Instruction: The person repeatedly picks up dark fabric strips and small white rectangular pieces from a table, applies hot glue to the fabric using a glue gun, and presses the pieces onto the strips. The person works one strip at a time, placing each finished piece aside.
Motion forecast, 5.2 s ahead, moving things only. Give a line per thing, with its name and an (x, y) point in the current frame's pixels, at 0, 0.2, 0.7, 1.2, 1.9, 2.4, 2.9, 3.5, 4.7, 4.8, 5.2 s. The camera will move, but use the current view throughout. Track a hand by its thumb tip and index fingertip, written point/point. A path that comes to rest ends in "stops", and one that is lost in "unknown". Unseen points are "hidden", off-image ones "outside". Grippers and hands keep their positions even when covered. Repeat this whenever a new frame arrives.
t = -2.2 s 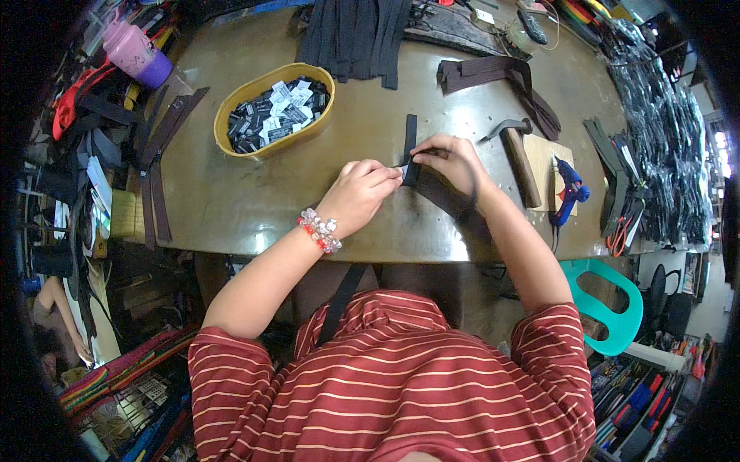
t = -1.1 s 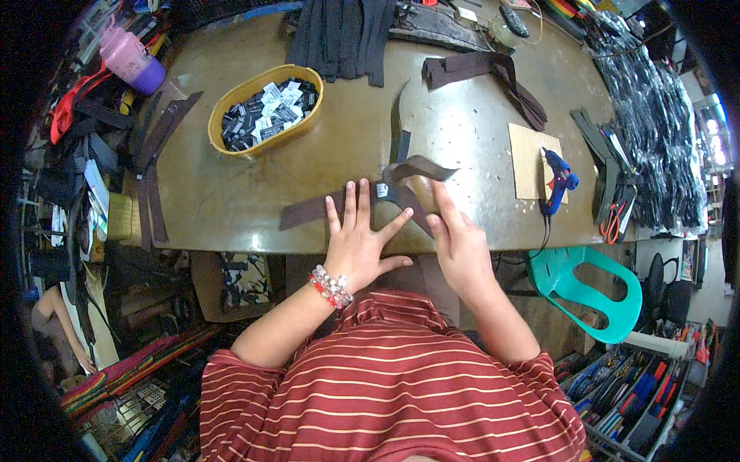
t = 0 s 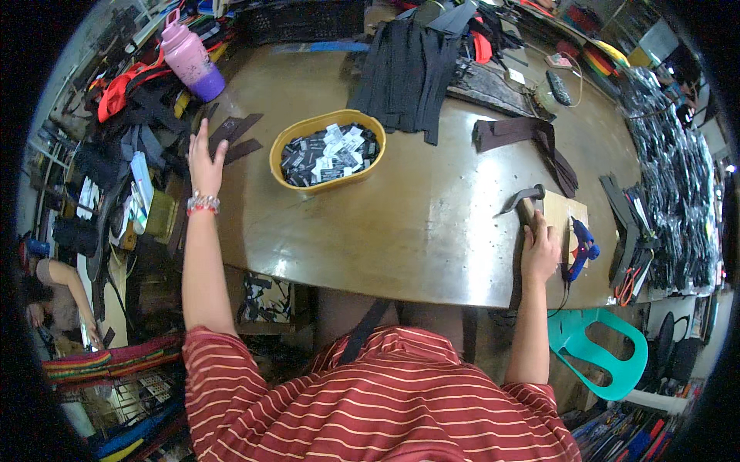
blue glue gun: (583, 246) (583, 246) (583, 246) (583, 246) (583, 246) (583, 246) (583, 246) (567, 197) (581, 240) stops
narrow black fabric strip: hidden hidden hidden hidden (439, 146) (433, 201) (434, 214) stops
brown V-shaped fabric strip: hidden hidden hidden hidden hidden hidden hidden hidden (544, 133) (544, 132) (458, 134)
left hand: (214, 147)/(205, 135) (219, 140)/(218, 138) (396, 94)/(378, 89) (399, 101)/(384, 90) (445, 137)/(444, 141) (436, 119)/(434, 109) (429, 243)/(429, 199) (431, 242)/(431, 199) (424, 245)/(430, 192) (424, 246)/(429, 193) (450, 181)/(425, 113)
right hand: (529, 230)/(539, 211) (526, 231)/(537, 214) (492, 248)/(495, 219) (464, 280)/(459, 268) (481, 188)/(481, 172) (424, 310)/(419, 296) (419, 309)/(423, 298) (553, 214)/(570, 215) (553, 168)/(573, 163) (549, 159)/(568, 156) (484, 174)/(484, 163)

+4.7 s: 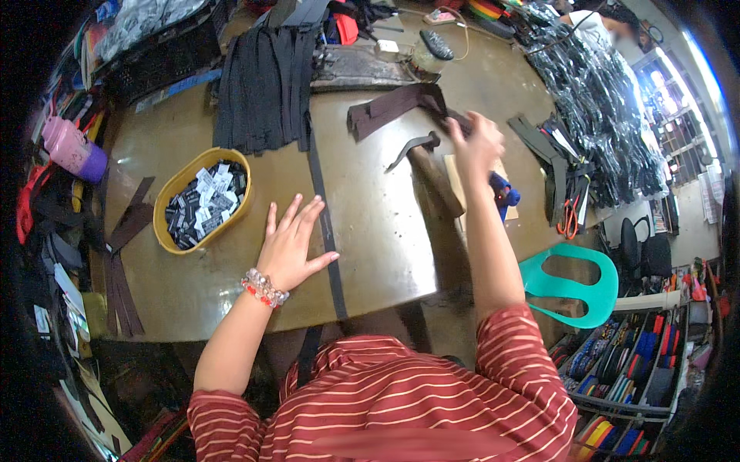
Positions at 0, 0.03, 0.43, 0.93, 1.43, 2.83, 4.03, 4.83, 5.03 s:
blue glue gun: (503, 192) (503, 192) (503, 192) (503, 192) (503, 192) (402, 193) (503, 197) stops
narrow black fabric strip: (323, 208) (323, 208) (323, 208) (323, 208) (323, 208) (323, 208) (323, 208) (323, 208) (328, 234)
brown V-shaped fabric strip: (430, 96) (430, 95) (303, 145) (329, 220) (332, 230) stops
small white and black label: hidden hidden hidden hidden hidden hidden (172, 179) (321, 228) (323, 232)
left hand: (332, 256)/(319, 202) (333, 256)/(318, 202) (309, 201)/(256, 140) (307, 227)/(298, 232) (319, 242)/(330, 224) (319, 236)/(320, 215) (176, 184)/(173, 179) (338, 274)/(329, 250) (346, 307)/(348, 296)
right hand: (449, 129)/(471, 117) (443, 121)/(464, 111) (348, 177)/(343, 165) (346, 216)/(345, 209) (386, 220)/(397, 207) (416, 207)/(417, 189) (430, 223)/(437, 207) (378, 243)/(380, 225) (362, 267)/(349, 256)

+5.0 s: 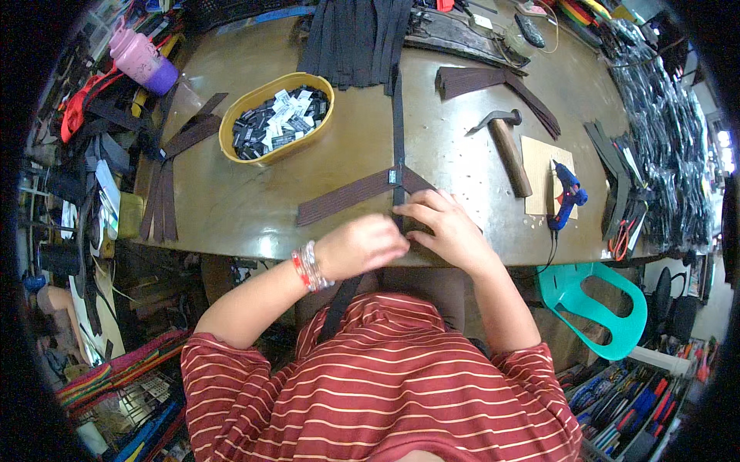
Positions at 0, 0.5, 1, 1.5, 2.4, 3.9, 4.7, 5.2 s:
wooden-handled hammer: (508, 151) (508, 151) (508, 151) (512, 148) (519, 163) (515, 172) stops
narrow black fabric strip: (399, 177) (403, 168) (402, 169) (429, 208) (424, 216) (396, 192) stops
brown V-shaped fabric strip: (399, 177) (403, 176) (403, 178) (422, 213) (416, 246) (400, 192) (398, 184) (395, 186)
small white and black label: (392, 177) (395, 175) (407, 193) (419, 210) hidden hidden hidden hidden
left hand: (396, 255)/(401, 244) (376, 196)/(391, 186) (379, 195)/(396, 182) (419, 269)/(426, 224) (413, 254)/(428, 244) (382, 224)/(392, 223) (295, 115)/(295, 111) (280, 99)/(276, 93)
right hand: (421, 221)/(412, 206) (401, 161)/(410, 161) (410, 163)/(412, 157) (513, 151)/(517, 131) (509, 184)/(516, 155) (416, 200)/(402, 182) (418, 191)/(406, 176) (415, 190)/(406, 179)

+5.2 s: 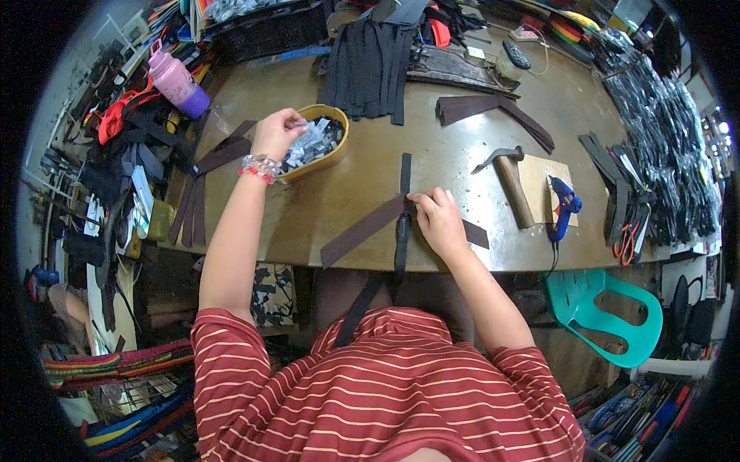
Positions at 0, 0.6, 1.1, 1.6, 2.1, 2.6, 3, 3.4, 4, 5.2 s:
blue glue gun: (565, 204) (565, 204) (565, 204) (565, 199) (453, 203) (440, 192) (568, 201) stops
narrow black fabric strip: (404, 210) (403, 208) (403, 208) (403, 208) (403, 208) (403, 208) (403, 208) (403, 208) (403, 208) (400, 193)
small white and black label: (302, 125) (400, 192) (414, 215) (389, 205) (390, 192) (393, 195) (396, 205) (410, 239) (413, 207) (406, 209)
left hand: (302, 128)/(299, 123) (396, 202)/(398, 191) (407, 220)/(405, 198) (382, 201)/(384, 200) (378, 193)/(383, 191) (380, 196)/(384, 194) (389, 205)/(393, 204) (403, 235)/(405, 235) (393, 212)/(404, 203) (406, 192)/(404, 189)
right hand: (421, 207)/(413, 197) (406, 200)/(406, 184) (420, 221)/(419, 208) (556, 201)/(575, 202) (449, 219)/(470, 208) (444, 203)/(465, 190) (554, 208)/(572, 215) (413, 236)/(419, 236) (417, 204)/(425, 203) (421, 231)/(414, 218)

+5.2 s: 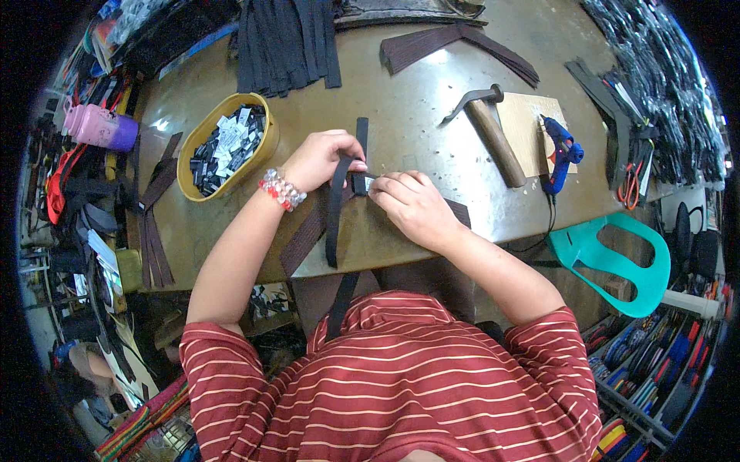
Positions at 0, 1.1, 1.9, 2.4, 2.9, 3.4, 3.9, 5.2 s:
wooden-handled hammer: (493, 135) (440, 212) (501, 127) (502, 122) (484, 133) (482, 140) (482, 140) (462, 113)
blue glue gun: (563, 150) (563, 150) (563, 150) (563, 150) (563, 150) (563, 150) (546, 156) (564, 158)
narrow black fabric strip: (353, 173) (389, 192) (270, 159) (127, 207) hidden hidden hidden hidden
brown V-shaped fabric strip: (360, 182) (390, 203) (260, 168) (137, 218) hidden hidden hidden hidden
small white and black label: (368, 184) (399, 205) (257, 162) (136, 225) hidden hidden hidden hidden
translucent glue stick: hidden hidden hidden hidden hidden hidden (583, 225) (605, 212)
left hand: (362, 165)/(359, 162) (420, 266)/(416, 213) (238, 179)/(240, 171) (113, 241)/(114, 235) (99, 240)/(95, 234) (482, 238)/(511, 234) (536, 198)/(539, 172) (317, 55)/(302, 55)
right hand: (389, 208)/(377, 196) (446, 214)/(440, 172) (498, 136)/(509, 112) (503, 139)/(512, 115) (478, 136)/(482, 116) (475, 221)/(494, 184) (556, 206)/(564, 208) (464, 134)/(467, 104)

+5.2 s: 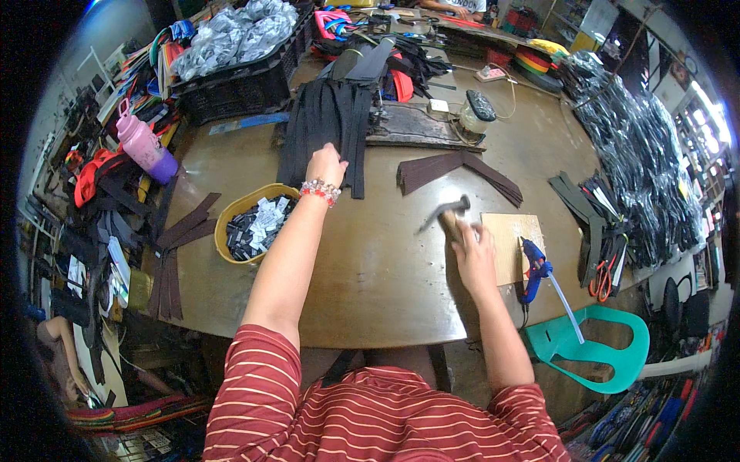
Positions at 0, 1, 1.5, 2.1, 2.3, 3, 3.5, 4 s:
wooden-handled hammer: (456, 231) (443, 203) stops
blue glue gun: (535, 267) (535, 267) (535, 267) (535, 267) (545, 237) (393, 264) (537, 254) (537, 252)
translucent glue stick: (564, 305) (564, 305) (564, 305) (564, 305) (586, 217) (448, 254) (574, 292) (563, 296)
narrow black fabric strip: (332, 133) (378, 206) (366, 256) (369, 263) stops
left hand: (346, 162)/(334, 159) (366, 258)/(375, 275) (368, 185)/(368, 167) (373, 291)/(367, 249) (374, 291)/(368, 249) (383, 297)/(370, 235) (375, 298)/(366, 237) (365, 278)/(351, 229)
right hand: (456, 248)/(460, 223) (380, 266)/(375, 249) (373, 348)/(368, 336) (530, 281)/(554, 290) (541, 245)/(555, 240) (401, 275)/(419, 259) (528, 262)/(545, 265) (470, 159)/(479, 153)

